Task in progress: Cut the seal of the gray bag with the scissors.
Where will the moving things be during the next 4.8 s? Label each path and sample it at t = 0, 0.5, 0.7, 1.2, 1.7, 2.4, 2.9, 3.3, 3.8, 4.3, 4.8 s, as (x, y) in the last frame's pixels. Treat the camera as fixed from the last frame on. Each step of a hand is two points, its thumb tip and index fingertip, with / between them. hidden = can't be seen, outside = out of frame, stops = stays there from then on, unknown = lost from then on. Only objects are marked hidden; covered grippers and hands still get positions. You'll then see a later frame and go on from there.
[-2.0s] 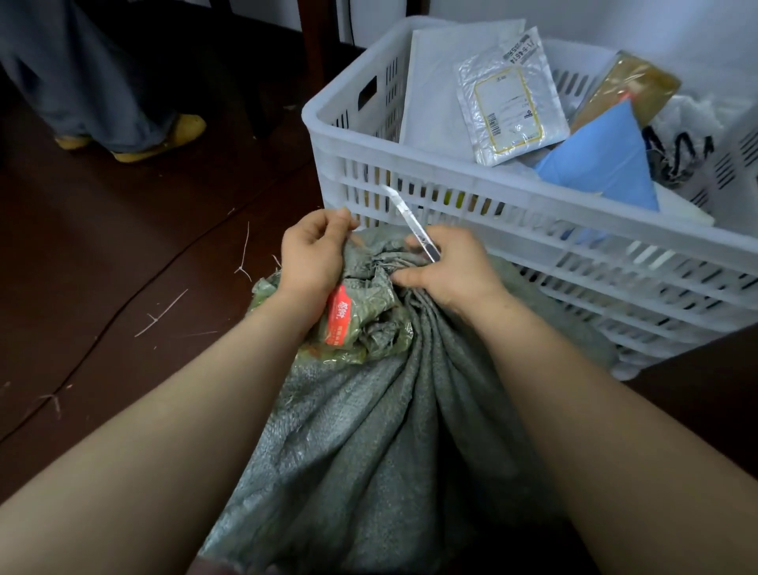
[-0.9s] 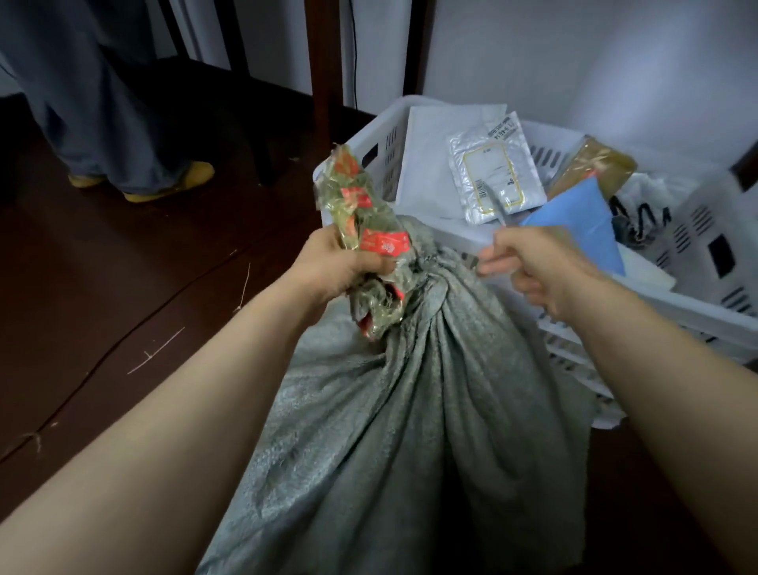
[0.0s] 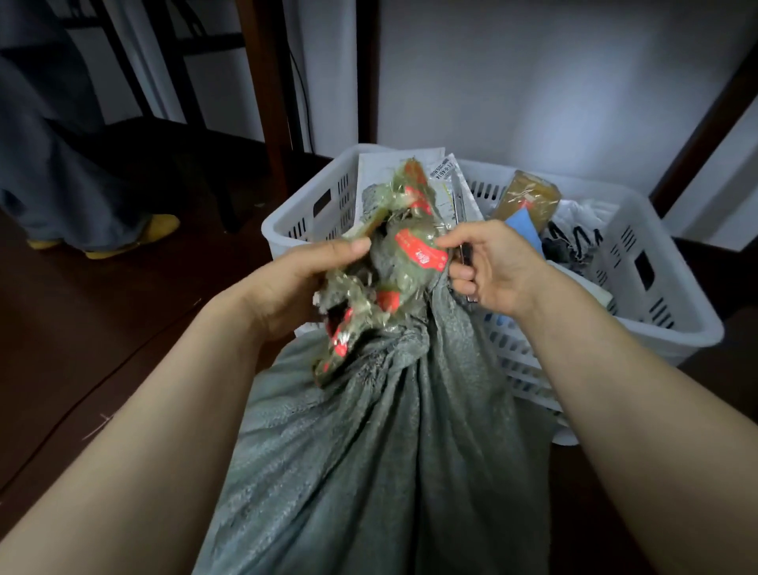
gray woven bag: (385, 409) (379, 394) (380, 399) (382, 391) (386, 395) (374, 411) (377, 416) (391, 422) (405, 411) (398, 417) (397, 418)
slim metal cutting blade (scissors): (467, 253) (488, 218) (457, 218) (481, 216) (492, 256) (422, 243) (477, 217) (447, 207) (442, 223) (441, 249) (438, 253)
left hand: (377, 258)/(382, 259) (339, 258)/(346, 256) (361, 269)/(365, 270) (329, 240)/(333, 222) (368, 271)/(374, 254) (356, 243)/(351, 255) (371, 317)/(371, 305) (400, 281)/(398, 293) (364, 245)/(400, 257) (387, 224)/(404, 251) (403, 239)/(403, 254)
right hand: (433, 247)/(444, 243) (478, 259)/(468, 232) (424, 208)/(432, 210) (432, 217)/(443, 237) (440, 208)/(449, 251) (396, 263)/(403, 281) (438, 245)/(445, 240) (415, 237)/(417, 234) (448, 226)/(452, 246) (448, 251)/(460, 280) (440, 253)/(449, 267)

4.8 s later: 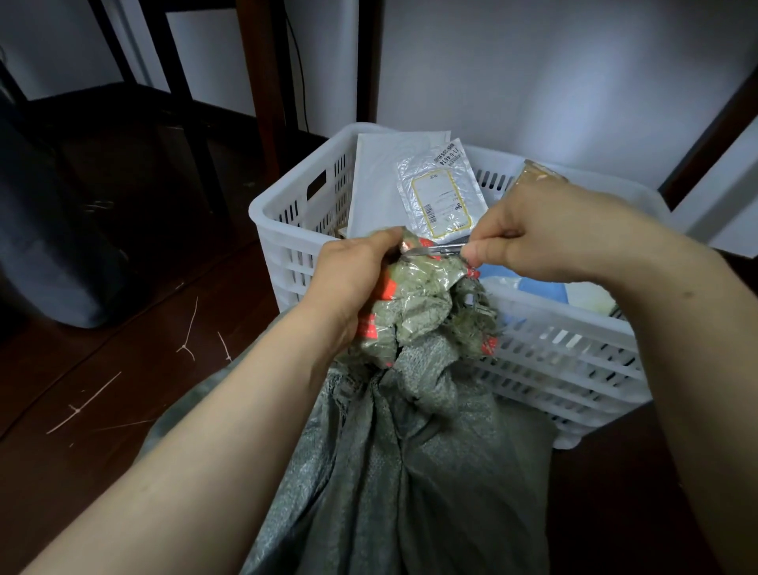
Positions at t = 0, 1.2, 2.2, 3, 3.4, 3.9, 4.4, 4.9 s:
gray woven bag: (397, 433) (383, 428) (396, 444) (392, 433) (400, 429) (404, 430) (385, 430) (380, 430)
slim metal cutting blade (scissors): (450, 248) (483, 274) (452, 203) (479, 192) (461, 239) (433, 262) (438, 272) (485, 281)
left hand: (410, 229)/(410, 248) (358, 224)/(361, 251) (467, 268)/(422, 230) (412, 239)/(411, 250) (409, 214)/(413, 250) (409, 219)/(377, 266) (373, 206)/(360, 240) (358, 201)/(366, 239)
right hand: (453, 248)/(462, 264) (492, 293)/(511, 301) (420, 229)/(477, 236) (487, 196)/(480, 226) (469, 236)/(479, 261) (456, 254)/(458, 258) (445, 269)/(457, 278) (481, 303)/(493, 318)

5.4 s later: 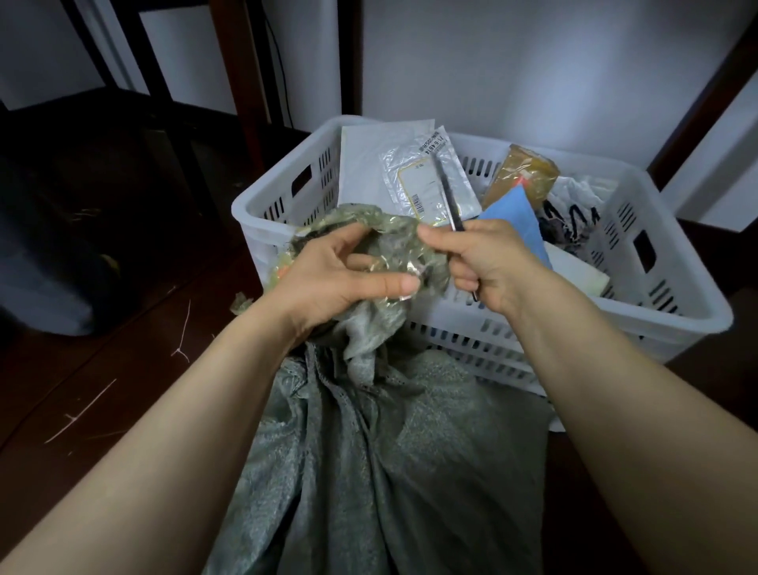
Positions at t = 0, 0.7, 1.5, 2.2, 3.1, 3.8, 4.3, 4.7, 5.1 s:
slim metal cutting blade (scissors): (452, 213) (438, 208) (406, 217) (405, 232) (417, 267) (444, 202) (431, 219) (481, 208) (492, 220)
left hand: (413, 289)/(391, 232) (417, 228)/(402, 243) (371, 189)/(374, 203) (377, 189)/(382, 228) (348, 206)/(337, 244) (409, 261)/(384, 230) (413, 264)/(408, 265) (431, 264)/(419, 270) (428, 281)/(424, 282)
right hand: (414, 233)/(436, 239) (411, 182)/(412, 216) (422, 212)/(436, 228) (442, 219)/(440, 227) (438, 280)/(449, 294) (407, 221)/(426, 230) (412, 208)/(417, 234) (432, 217)/(454, 234) (440, 226)/(453, 232)

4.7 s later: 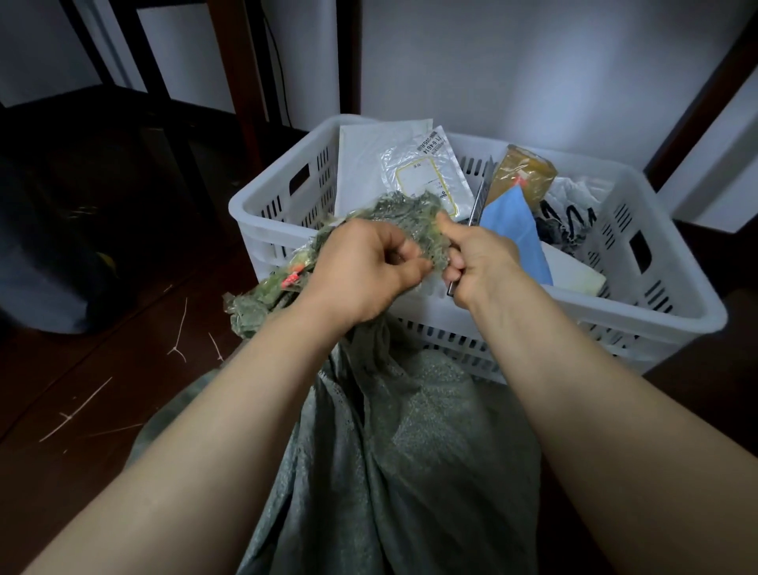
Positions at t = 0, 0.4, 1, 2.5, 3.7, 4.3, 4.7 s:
gray woven bag: (385, 421) (386, 417) (393, 414) (386, 418) (389, 437) stops
slim metal cutting blade (scissors): (478, 207) (489, 219) (493, 200) (481, 192) (419, 316) (400, 305) (407, 299)
left hand: (428, 263)/(416, 269) (425, 280)/(420, 281) (458, 275)/(441, 291) (312, 300)/(338, 257) (371, 305)/(353, 274) (366, 325)/(347, 305) (364, 313)/(353, 299)
right hand: (429, 216)/(452, 233) (437, 226)/(451, 231) (452, 213)/(457, 218) (449, 228)/(459, 211) (426, 328)/(441, 339) (405, 320)/(415, 328) (414, 316)/(419, 321)

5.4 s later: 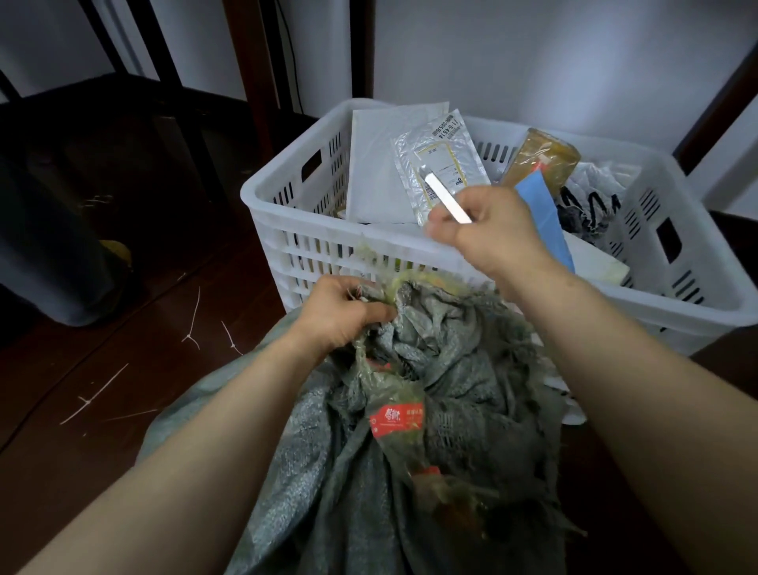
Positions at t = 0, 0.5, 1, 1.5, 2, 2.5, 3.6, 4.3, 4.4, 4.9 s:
gray woven bag: (403, 433) (395, 423) (394, 421) (393, 417) (398, 420) (398, 429) (393, 423) (390, 423) (397, 421) (385, 422)
slim metal cutting blade (scissors): (449, 200) (435, 215) (434, 203) (413, 267) (403, 269) (473, 151) (465, 170) (495, 177) (467, 144) (443, 205)
left hand: (395, 315)/(391, 305) (361, 266)/(372, 227) (395, 281)/(393, 259) (354, 269)/(353, 265) (341, 261)/(350, 245) (353, 292)/(355, 289) (424, 286)/(394, 248) (338, 282)/(346, 257) (358, 268)/(345, 240) (364, 296)/(357, 239)
right hand: (423, 226)/(429, 227) (406, 240)/(424, 241) (417, 253)/(418, 238) (421, 273)/(428, 301) (411, 271)/(419, 301) (463, 170)/(450, 182) (432, 206)/(439, 202) (432, 203)/(485, 215) (406, 194)/(447, 179) (423, 275)/(428, 244)

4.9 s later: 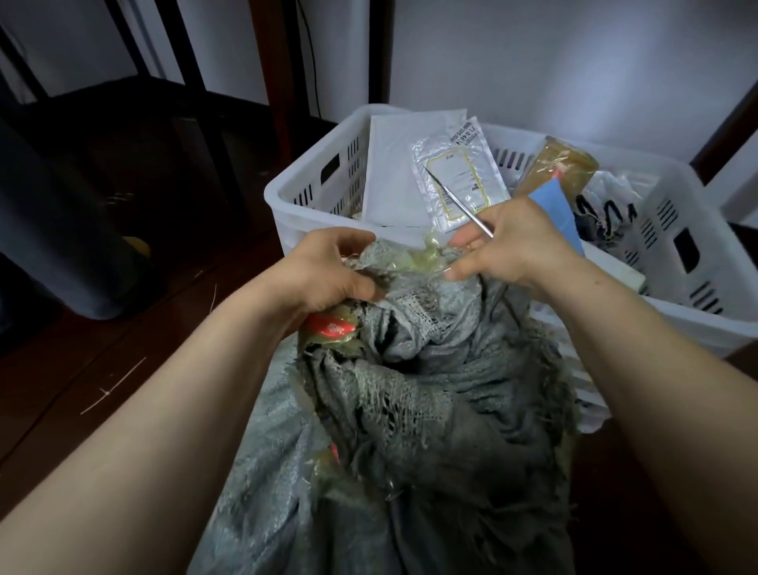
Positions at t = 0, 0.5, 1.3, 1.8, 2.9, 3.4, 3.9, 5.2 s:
gray woven bag: (403, 421) (397, 426) (400, 424) (407, 411) (413, 410) stops
slim metal cutting blade (scissors): (465, 210) (447, 194) (482, 238) (496, 201) (495, 180) (449, 253) (422, 244) (409, 240)
left hand: (386, 296)/(379, 241) (373, 267)/(367, 266) (347, 272)/(340, 251) (425, 249)/(354, 211) (419, 268)/(360, 214) (393, 247)/(360, 209) (395, 241)/(346, 219) (380, 238)/(341, 207)
right hand: (443, 278)/(449, 248) (400, 245)/(415, 222) (450, 240)/(444, 274) (455, 228)/(464, 208) (454, 215)/(471, 210) (432, 234)/(440, 278) (427, 255)/(441, 285) (423, 246)/(434, 265)

